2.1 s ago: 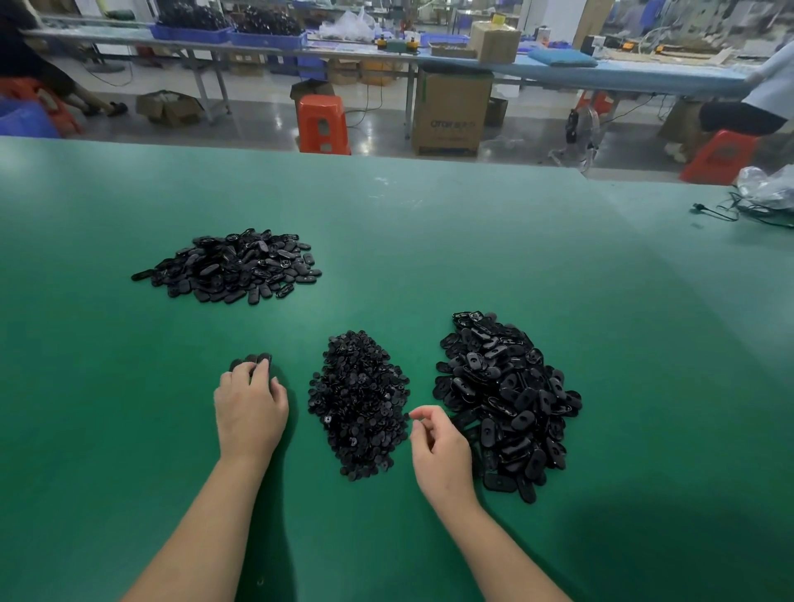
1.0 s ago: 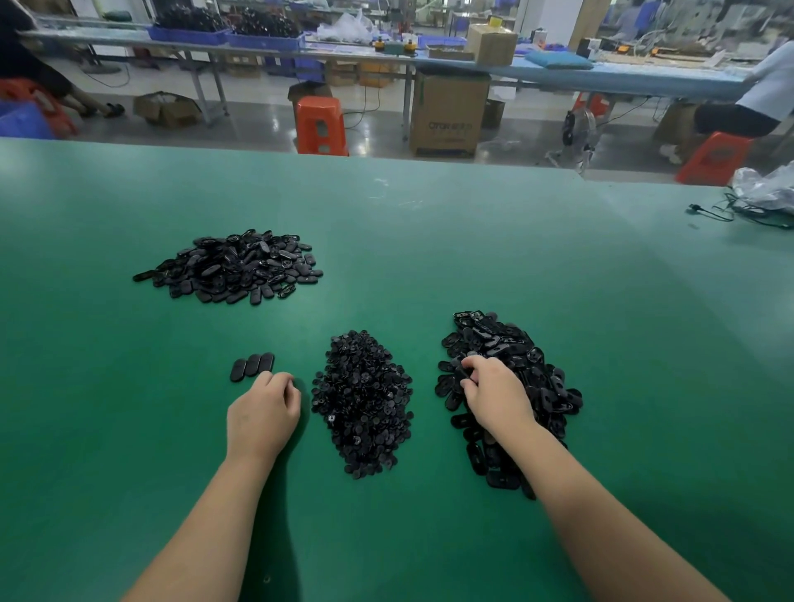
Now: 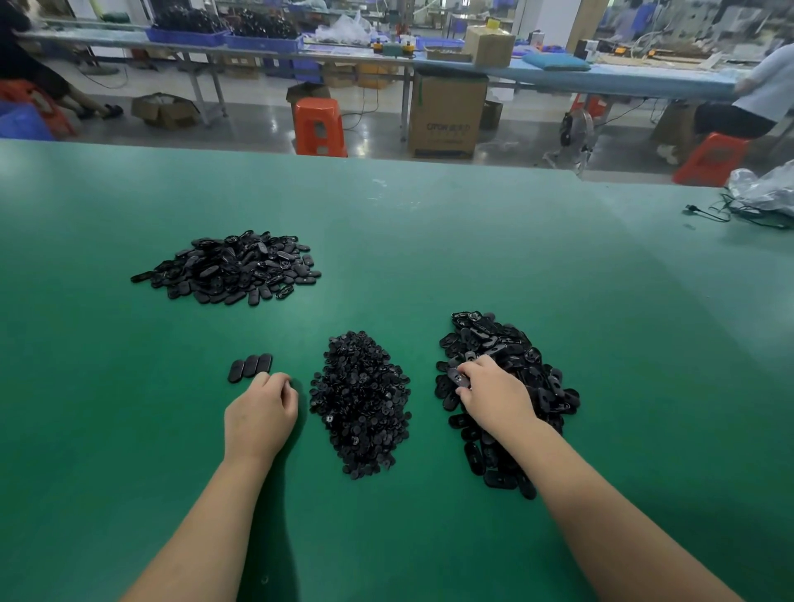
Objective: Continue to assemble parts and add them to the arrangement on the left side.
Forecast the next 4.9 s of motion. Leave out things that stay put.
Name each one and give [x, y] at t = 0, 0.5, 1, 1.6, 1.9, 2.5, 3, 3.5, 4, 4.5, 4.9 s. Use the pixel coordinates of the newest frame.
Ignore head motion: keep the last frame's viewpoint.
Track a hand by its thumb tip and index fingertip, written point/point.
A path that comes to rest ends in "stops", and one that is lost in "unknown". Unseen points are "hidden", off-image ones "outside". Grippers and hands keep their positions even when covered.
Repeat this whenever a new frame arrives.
black oval plastic shell: hidden [462, 376] [426, 404] [420, 409] stops
small black round button: hidden hidden hidden hidden hidden [308, 398] [372, 379] [388, 386] [412, 396] hidden hidden
left hand: [283, 390]/[287, 395] [282, 389]/[287, 394] [289, 393]/[295, 388] [311, 398]/[307, 399] [307, 398]/[304, 401] [305, 397]/[307, 401] [373, 388]/[372, 379] [387, 392]/[389, 381] [404, 400]/[413, 399] [409, 405]/[417, 405] [415, 411]/[413, 407]
right hand: [459, 381]/[462, 368] [459, 379]/[460, 374] [422, 406]/[417, 396] [426, 414]/[418, 403] [430, 414]/[421, 400] [433, 410]/[425, 396] [435, 412]/[427, 396] [435, 412]/[422, 400] [430, 412]/[420, 398] [431, 412]/[420, 399] [427, 413]/[417, 405]

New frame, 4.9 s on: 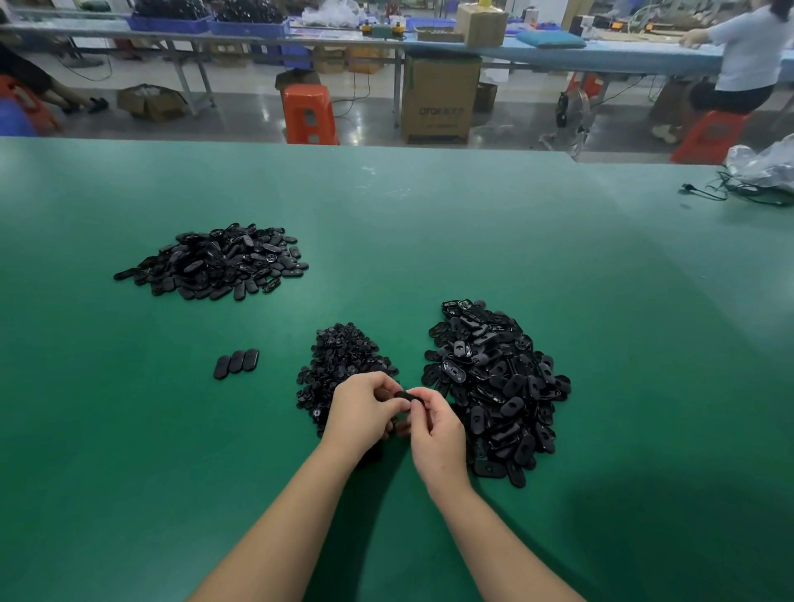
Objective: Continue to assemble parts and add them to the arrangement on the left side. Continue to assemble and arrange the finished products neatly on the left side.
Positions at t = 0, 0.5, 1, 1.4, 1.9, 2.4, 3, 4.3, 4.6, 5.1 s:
black oval plastic shell: [407, 397] [412, 398] [414, 400] [416, 400] [415, 402] [299, 357] [205, 371] [199, 365] stops
left hand: [403, 403]/[400, 398] [403, 402]/[404, 404] [404, 404]/[402, 407] [409, 404]/[405, 408] [403, 406]/[407, 408] [292, 359]/[295, 358] [191, 377]/[186, 375] [252, 381]/[235, 358] [313, 362]/[315, 354] [430, 371]/[427, 362]
right hand: [415, 404]/[405, 396] [417, 405]/[408, 397] [418, 407]/[408, 400] [420, 404]/[411, 400] [419, 406]/[410, 403] [416, 404]/[408, 394] [409, 406]/[401, 405] [407, 408]/[399, 410] [406, 409]/[398, 412] [422, 403]/[423, 392]

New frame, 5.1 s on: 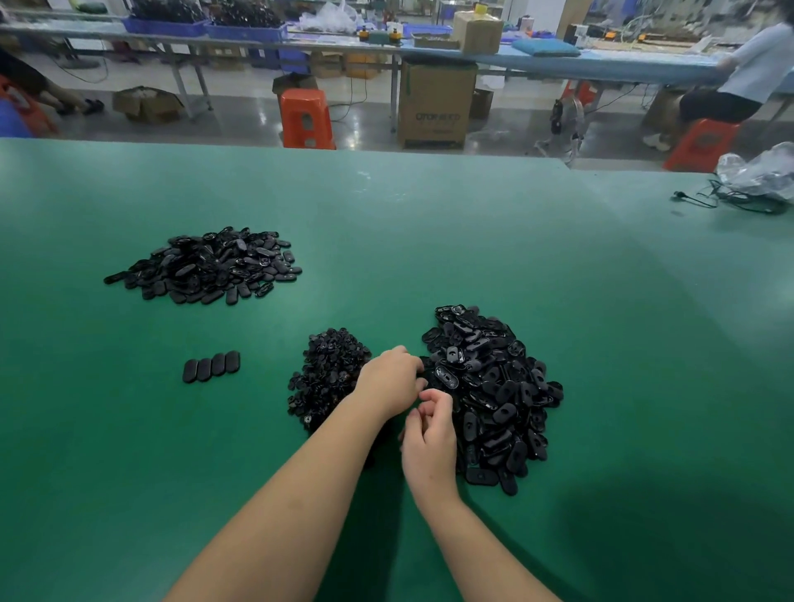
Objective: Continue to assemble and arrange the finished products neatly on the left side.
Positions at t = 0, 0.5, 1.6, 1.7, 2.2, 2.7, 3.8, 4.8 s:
black oval plastic shell: [427, 370] [428, 379] [415, 400] [416, 400] [415, 405] [416, 405] [404, 404] [410, 401]
small black round button: hidden hidden hidden hidden hidden [298, 384] [358, 379] [401, 396]
left hand: [422, 377]/[420, 367] [418, 382]/[422, 379] [283, 380]/[284, 379] [283, 380]/[283, 381] [286, 383]/[287, 387] [292, 380]/[293, 382] [351, 381]/[353, 381] [397, 398]/[401, 402]

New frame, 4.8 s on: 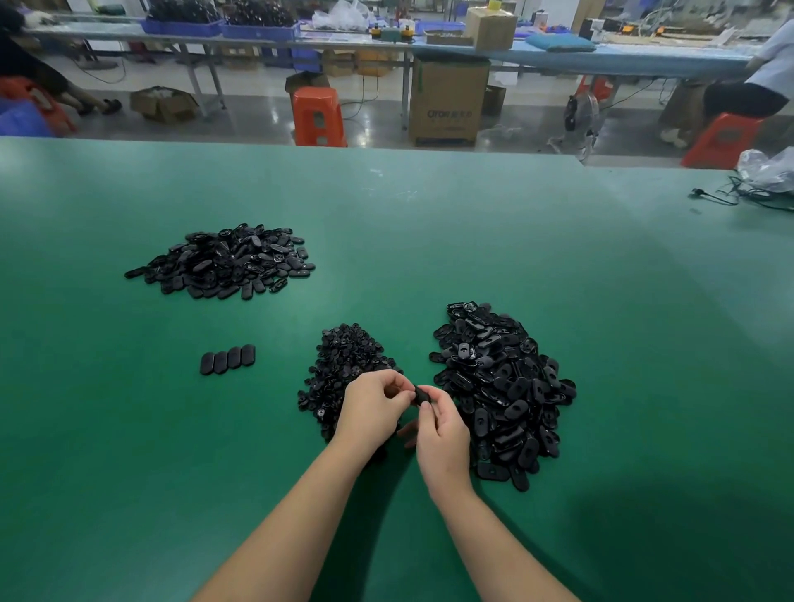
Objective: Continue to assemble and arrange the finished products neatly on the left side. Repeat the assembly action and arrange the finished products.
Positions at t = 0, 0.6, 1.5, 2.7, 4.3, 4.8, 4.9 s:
black oval plastic shell: [422, 396] [422, 396] [425, 401] [411, 396] [196, 362] stops
left hand: [409, 393]/[413, 397] [420, 398]/[415, 395] [413, 401]/[411, 404] [399, 393]/[400, 390] [235, 363]/[240, 352] [454, 385]/[468, 365] [455, 386]/[469, 364]
right hand: [425, 404]/[412, 392] [430, 405]/[417, 394] [425, 406]/[414, 398] [425, 400]/[422, 386] [406, 407]/[399, 406] [398, 416]/[399, 417] [398, 422]/[397, 423]

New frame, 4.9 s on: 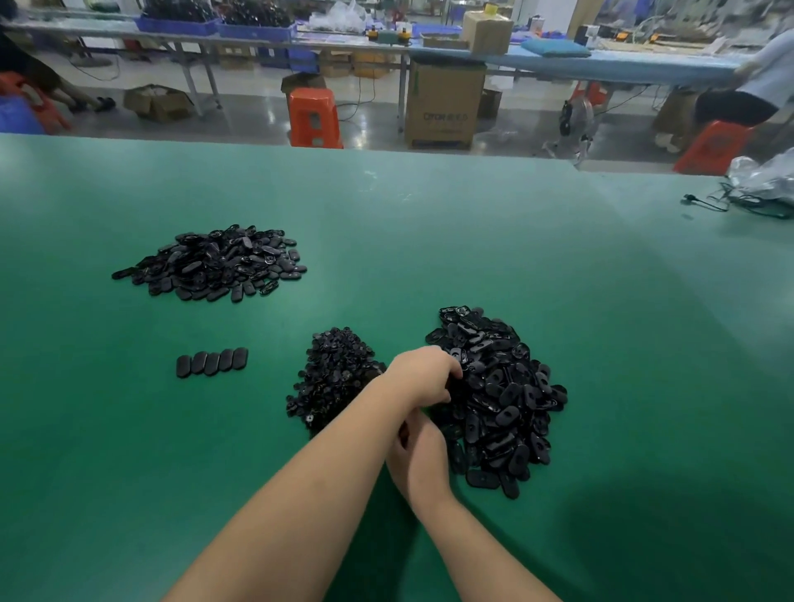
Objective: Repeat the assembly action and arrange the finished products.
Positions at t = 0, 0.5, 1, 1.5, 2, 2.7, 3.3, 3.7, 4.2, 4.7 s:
black oval plastic shell: [454, 381] [455, 377] [406, 408] [403, 400] [403, 410] [401, 409] [402, 408] [401, 409] [400, 410] [403, 404]
small black round button: hidden hidden hidden hidden hidden hidden [326, 367] [331, 369] [330, 375] [359, 374]
left hand: [446, 392]/[461, 370] [445, 377]/[451, 377] [400, 404]/[408, 404] [396, 391]/[397, 388] [329, 365]/[339, 361] [299, 372]/[306, 373] [324, 371]/[328, 370] [322, 372]/[340, 367] [316, 376]/[340, 372] [354, 378]/[362, 373]
right hand: [388, 428]/[387, 430] [390, 424]/[391, 432] [419, 406]/[411, 400] [405, 408]/[400, 407] [408, 407]/[408, 409] [406, 406]/[406, 410] [408, 408]/[401, 398] stops

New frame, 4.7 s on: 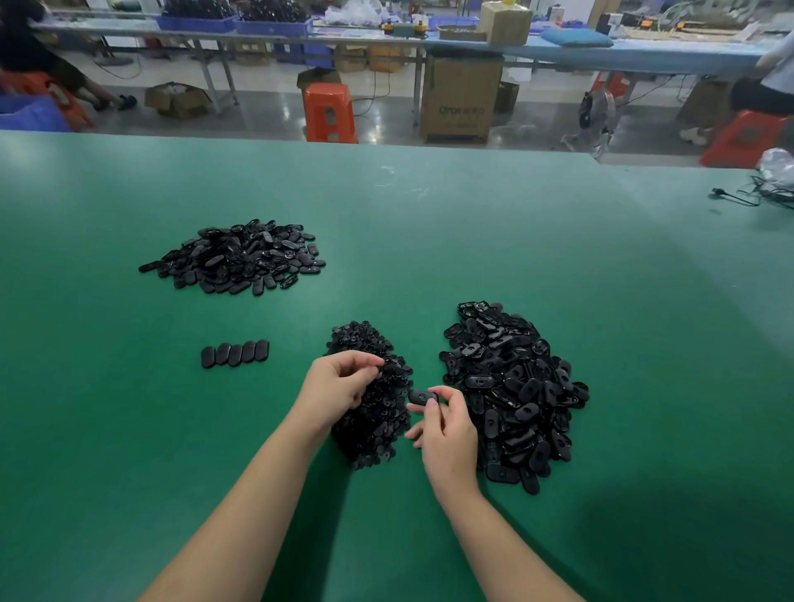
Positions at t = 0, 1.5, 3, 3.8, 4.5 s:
left hand: [375, 372]/[382, 367] [422, 393]/[420, 384] [418, 394]/[423, 394] [418, 393]/[422, 395] [419, 402]/[424, 403]

